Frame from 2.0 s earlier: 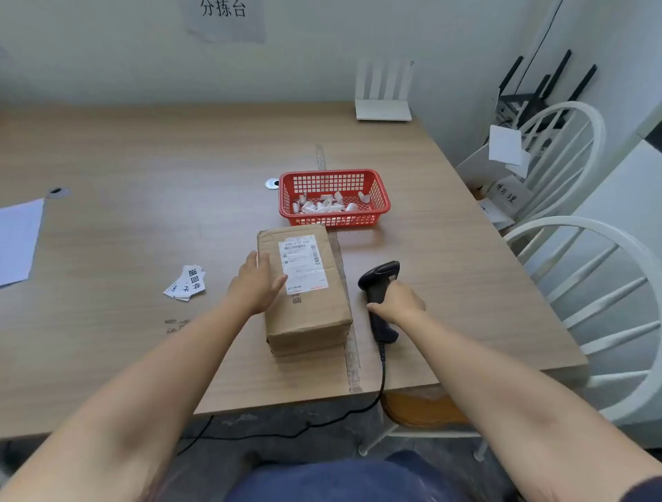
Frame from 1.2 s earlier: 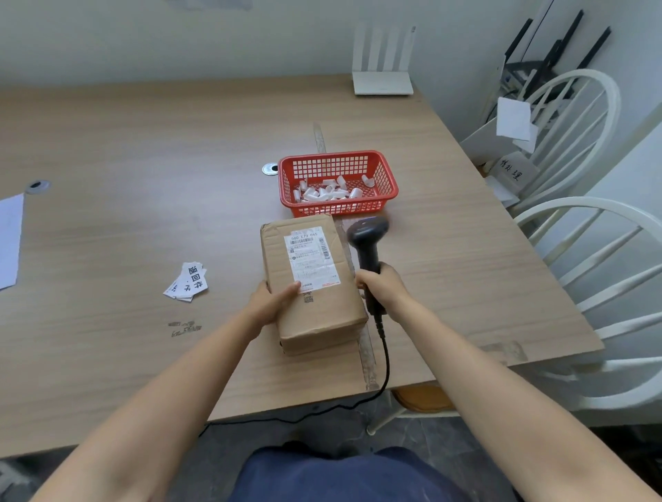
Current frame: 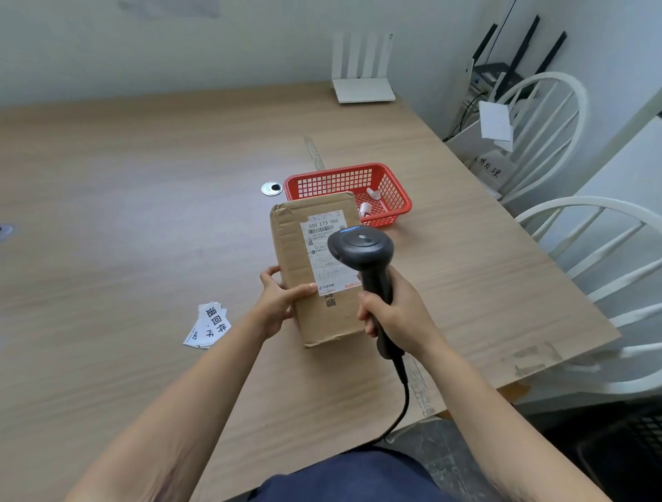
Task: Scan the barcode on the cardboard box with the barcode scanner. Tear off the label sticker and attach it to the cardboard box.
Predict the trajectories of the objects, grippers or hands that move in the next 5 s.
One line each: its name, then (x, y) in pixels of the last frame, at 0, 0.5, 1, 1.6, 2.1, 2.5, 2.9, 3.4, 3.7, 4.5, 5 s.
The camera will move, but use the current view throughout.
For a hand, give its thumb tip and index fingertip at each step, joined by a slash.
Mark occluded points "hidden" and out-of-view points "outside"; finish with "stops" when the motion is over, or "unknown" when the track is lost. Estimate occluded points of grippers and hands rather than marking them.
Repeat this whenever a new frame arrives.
cardboard box: (323, 268) (322, 267) (350, 303) (354, 307) (345, 307) stops
black barcode scanner: (374, 281) (372, 287) (403, 290) (436, 309) (430, 320) (435, 317) stops
white label sticker with black characters: (215, 319) (215, 319) (215, 319) (215, 319) (215, 319) (215, 319) (215, 319) (223, 313) (227, 307) (327, 262) (340, 252)
left hand: (318, 288)/(287, 268) (317, 285)/(287, 267) (333, 311)/(306, 298) (333, 311)/(308, 307) (286, 319)/(277, 314) (213, 333)/(203, 316) (213, 333)/(202, 305) (224, 331)/(215, 299) (218, 314)/(210, 296) (306, 271)/(309, 274) (329, 259)/(339, 257)
right hand: (358, 292)/(362, 283) (354, 298)/(358, 288) (387, 300)/(394, 295) (420, 317)/(447, 306) (416, 332)/(445, 322) (315, 292)/(314, 291) (233, 333)/(245, 327) (235, 325)/(235, 323) (237, 309)/(237, 312) (347, 253)/(346, 243) (333, 260)/(330, 252)

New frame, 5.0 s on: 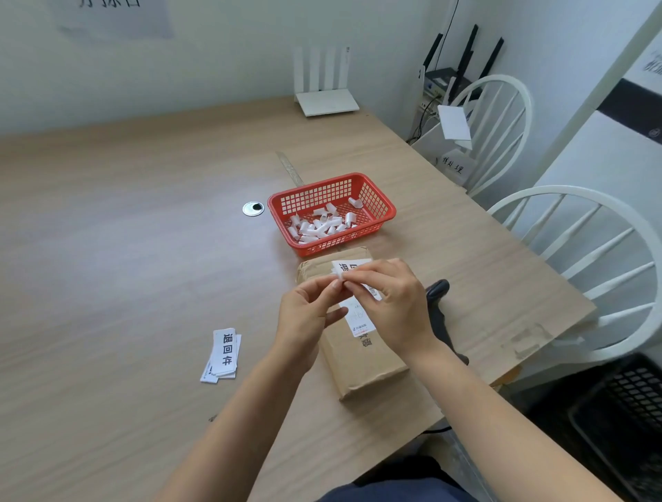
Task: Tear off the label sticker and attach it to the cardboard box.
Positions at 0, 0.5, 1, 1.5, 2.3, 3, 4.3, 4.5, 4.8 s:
white label sticker with black characters: (353, 269) (359, 273) (361, 276) (358, 290) (359, 294) (381, 258) (385, 233) (379, 239) (360, 253)
left hand: (343, 277)/(353, 275) (354, 281)/(363, 281) (355, 284)/(363, 285) (349, 287)/(359, 292) (348, 287)/(357, 292) (335, 278)/(344, 282) (362, 230)/(371, 239) (363, 245)/(372, 252) (347, 261)/(349, 263)
right hand: (348, 279)/(342, 270) (359, 279)/(354, 273) (361, 283)/(356, 278) (354, 287)/(349, 284) (352, 292)/(346, 287) (403, 248)/(401, 251) (394, 237)/(389, 236) (379, 255)/(376, 249) (365, 272)/(370, 253)

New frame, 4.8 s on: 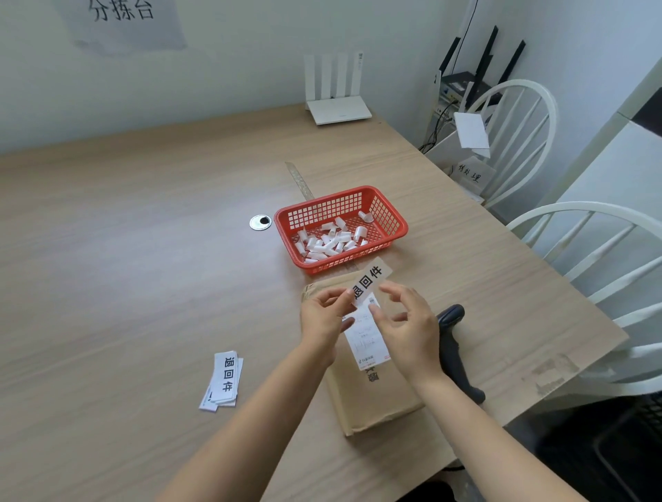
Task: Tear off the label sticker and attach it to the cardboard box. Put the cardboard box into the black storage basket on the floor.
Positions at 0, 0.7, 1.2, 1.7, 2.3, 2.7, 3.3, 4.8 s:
cardboard box: (363, 350) (363, 350) (363, 350) (363, 350) (386, 349) (530, 348) outside outside
white label sticker with black characters: (367, 282) (347, 277) (346, 280) (345, 280) (380, 275) (555, 260) outside outside
left hand: (354, 288)/(355, 292) (339, 274)/(328, 276) (338, 277)/(319, 275) (307, 294)/(290, 288) (379, 364)/(353, 330) (523, 362)/(490, 308) outside outside
right hand: (372, 303)/(379, 282) (358, 270)/(364, 271) (358, 272)/(368, 268) (389, 304)/(393, 297) (414, 356)/(426, 329) (562, 374)/(588, 343) outside outside

